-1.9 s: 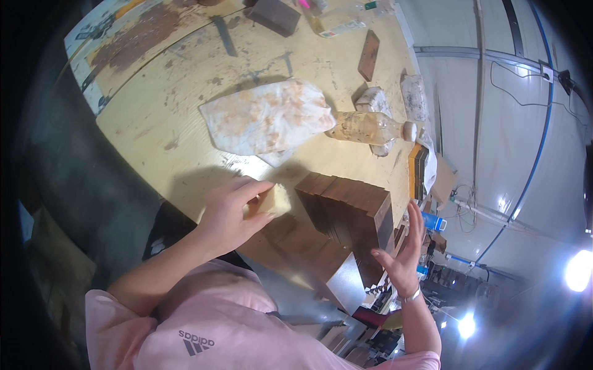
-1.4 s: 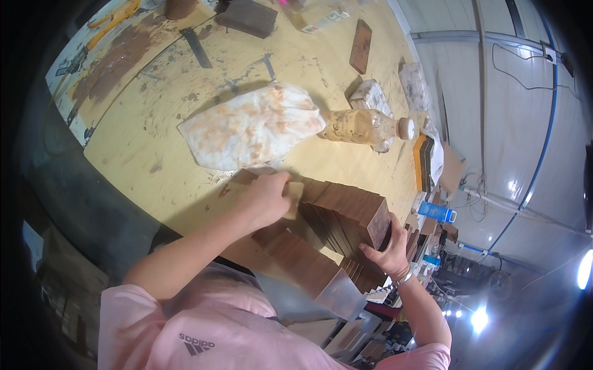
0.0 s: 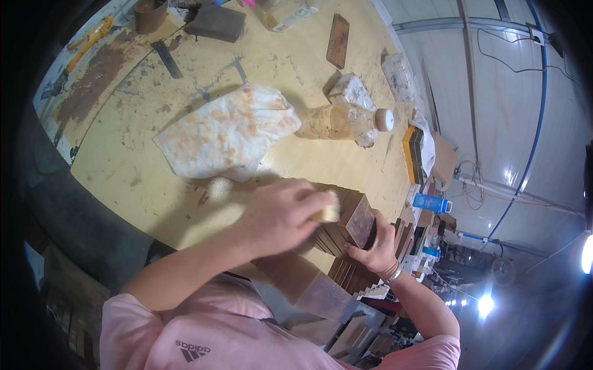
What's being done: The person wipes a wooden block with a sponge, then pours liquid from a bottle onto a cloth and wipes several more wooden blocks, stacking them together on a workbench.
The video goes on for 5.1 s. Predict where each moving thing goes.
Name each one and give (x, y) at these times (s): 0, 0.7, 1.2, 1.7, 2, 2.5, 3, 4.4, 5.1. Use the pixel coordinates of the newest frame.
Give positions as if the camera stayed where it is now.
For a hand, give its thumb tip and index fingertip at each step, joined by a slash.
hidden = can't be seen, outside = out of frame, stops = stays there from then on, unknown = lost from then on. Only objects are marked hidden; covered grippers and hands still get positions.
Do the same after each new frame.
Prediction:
yellow sponge: (327, 207) (284, 202) (327, 219) (315, 216) (273, 198) (154, 92) (167, 64) stops
stained white cloth: (227, 133) (227, 133) (227, 133) (227, 133) (227, 133) (227, 133) (250, 123) (336, 193) (300, 283)
stack of dark wooden blocks: (338, 217) (330, 218) (343, 213) (340, 217) (334, 218) (327, 218) (326, 212) (354, 228) (331, 227)
left hand: (310, 214)/(329, 200) (267, 204)/(284, 202) (306, 220)/(332, 214) (298, 214)/(318, 216) (255, 205)/(274, 186) (134, 106)/(141, 77) (223, 137)/(247, 122) (310, 228)/(337, 221) (284, 322)/(283, 302)
right hand: (345, 246)/(361, 215) (345, 247)/(362, 216) (347, 245)/(360, 215) (347, 245)/(362, 216) (348, 245)/(364, 217) (344, 241)/(361, 213) (340, 237)/(357, 210) (339, 241)/(355, 212) (309, 293)/(317, 262)

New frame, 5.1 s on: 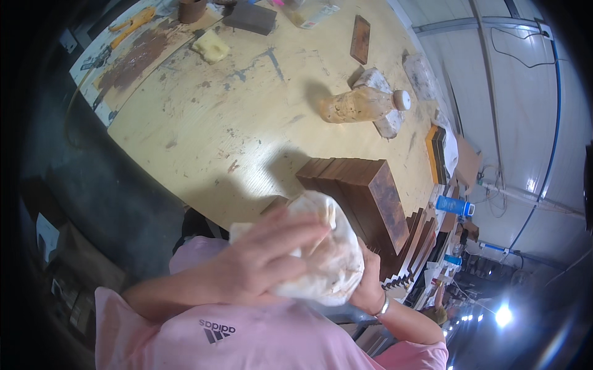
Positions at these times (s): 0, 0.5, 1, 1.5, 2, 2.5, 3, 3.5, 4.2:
stained white cloth: (320, 250) (275, 210) (317, 240) (295, 225) (316, 236) (308, 221) (267, 218) (245, 216) (250, 177)
left hand: (299, 289)/(300, 264) (262, 234)/(276, 210) (303, 272)/(313, 255) (294, 239)/(290, 228) (308, 252)/(302, 229) (294, 243)/(302, 224) (262, 239)/(261, 217) (235, 238)/(236, 216) (219, 157)/(241, 154)
right hand: (328, 268)/(338, 237) (352, 243)/(344, 236) (358, 235)/(347, 238) (361, 233)/(351, 245) (378, 230)/(357, 241) (365, 229)/(355, 241) (366, 230)/(354, 240) (362, 234)/(352, 241) (305, 162)/(299, 145)

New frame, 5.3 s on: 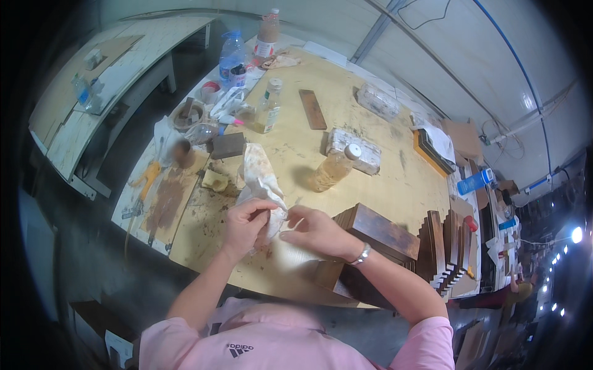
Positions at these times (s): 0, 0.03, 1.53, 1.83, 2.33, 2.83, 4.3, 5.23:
stained white cloth: (260, 190) (261, 189) (270, 229) (283, 230) (266, 230) (269, 229) (286, 237) (285, 234)
white-capped bottle of amber liquid: (335, 167) (335, 167) (335, 167) (336, 160) (299, 169) (330, 179) (303, 161) (303, 161)
stack of dark wooden blocks: (375, 236) (375, 236) (375, 236) (375, 236) (375, 236) (375, 236) (357, 229) (356, 233)
left hand: (267, 211)/(274, 205) (268, 212)/(275, 206) (256, 212)/(261, 206) (272, 205)/(279, 203) (248, 196)/(262, 194) (248, 199)/(262, 197) (275, 214)/(288, 214) (325, 241)/(331, 234)
right hand: (288, 230)/(290, 227) (285, 230)/(287, 228) (354, 175)/(361, 171) (328, 165)/(337, 155) (292, 179)/(295, 166) (291, 202)/(298, 198) (380, 241)/(385, 209) (370, 246)/(371, 216)

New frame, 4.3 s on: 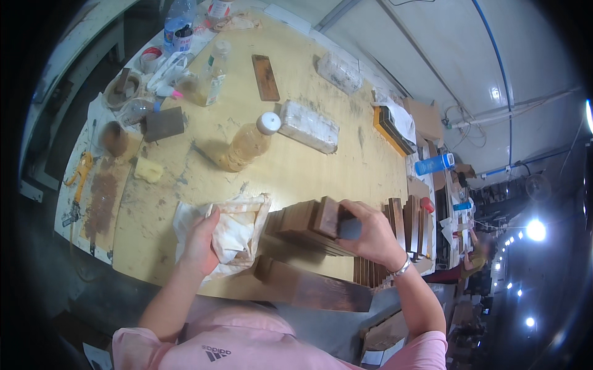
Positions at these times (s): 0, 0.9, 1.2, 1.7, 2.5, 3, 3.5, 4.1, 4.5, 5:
stained white cloth: (232, 236) (231, 229) (242, 233) (262, 223) (232, 224) (206, 229) (218, 232) (220, 232) (232, 226) (229, 228)
left hand: (218, 209)/(233, 208) (277, 236)/(283, 229) (280, 242)/(282, 234) (292, 247)/(301, 219) (259, 242)/(265, 227) (241, 253)/(239, 237) (269, 241)/(271, 235) (276, 235)/(270, 231) (283, 235)/(275, 234) (233, 237)/(224, 229)
right hand: (341, 239)/(346, 202) (329, 242)/(329, 208) (328, 244)/(331, 208) (329, 245)/(333, 209) (329, 241)/(332, 207) (337, 179)/(324, 193) (343, 222)/(340, 210) (340, 221)/(345, 216) (340, 222)/(345, 216) (339, 192)/(330, 202)

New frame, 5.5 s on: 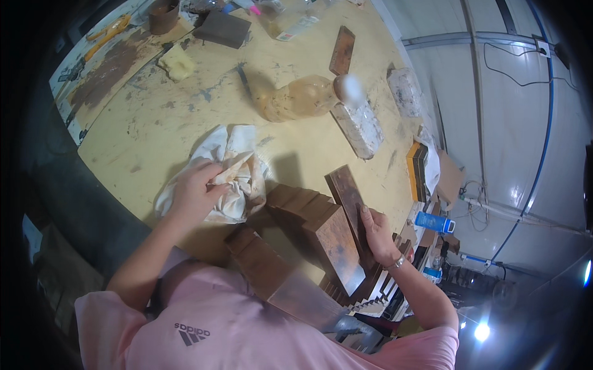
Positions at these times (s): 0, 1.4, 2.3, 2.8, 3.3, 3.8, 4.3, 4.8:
stained white cloth: (230, 174) (224, 172) (259, 162) (233, 159) (233, 169) (236, 167) (238, 167) (230, 167)
white-capped bottle of amber liquid: (306, 98) (306, 98) (306, 98) (316, 97) (319, 101) (340, 149) (350, 163) (322, 152)
stack of dark wooden blocks: (317, 233) (305, 254) (309, 260) stops
left hand: (222, 188)/(220, 174) (220, 184)/(220, 172) (231, 187)/(240, 175) (224, 132)/(238, 117) (226, 135)/(237, 135) (235, 138)/(249, 133) (233, 139)/(250, 133) (219, 153)/(238, 145)
right hand: (364, 205)/(358, 225) (332, 209)/(309, 208) (300, 150)/(301, 140) (293, 115)/(312, 90) (299, 124)/(314, 89) (311, 160)/(302, 141) (318, 166)/(313, 152) (306, 164)/(329, 137)

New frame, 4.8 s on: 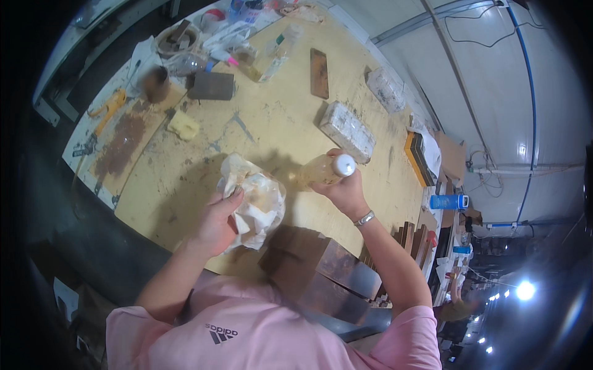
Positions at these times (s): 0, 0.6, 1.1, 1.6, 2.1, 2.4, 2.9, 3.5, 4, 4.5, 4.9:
stained white cloth: (253, 201) (270, 218) (279, 233) (278, 220) (266, 216) (269, 222) (258, 238) (254, 224) (275, 225) (269, 233) (274, 223)
white-capped bottle of amber liquid: (322, 171) (331, 180) stops
left hand: (241, 192)/(254, 183) (298, 260)/(302, 250) (306, 268)/(309, 260) (315, 266)/(322, 253) (292, 253)/(297, 245) (296, 266)/(298, 259) (282, 305)/(286, 272) (286, 268)/(287, 250) (308, 269)/(311, 250) (303, 267)/(309, 253) (297, 267)/(310, 255)
right hand: (313, 184)/(326, 157) (346, 263)/(349, 250) (352, 260)/(349, 256) (353, 263)/(347, 252) (403, 278)/(376, 277) (388, 275)/(361, 275) (368, 282)/(387, 245) (341, 281)/(350, 241) (327, 284)/(352, 244) (328, 283)/(351, 248) (329, 282)/(350, 248)

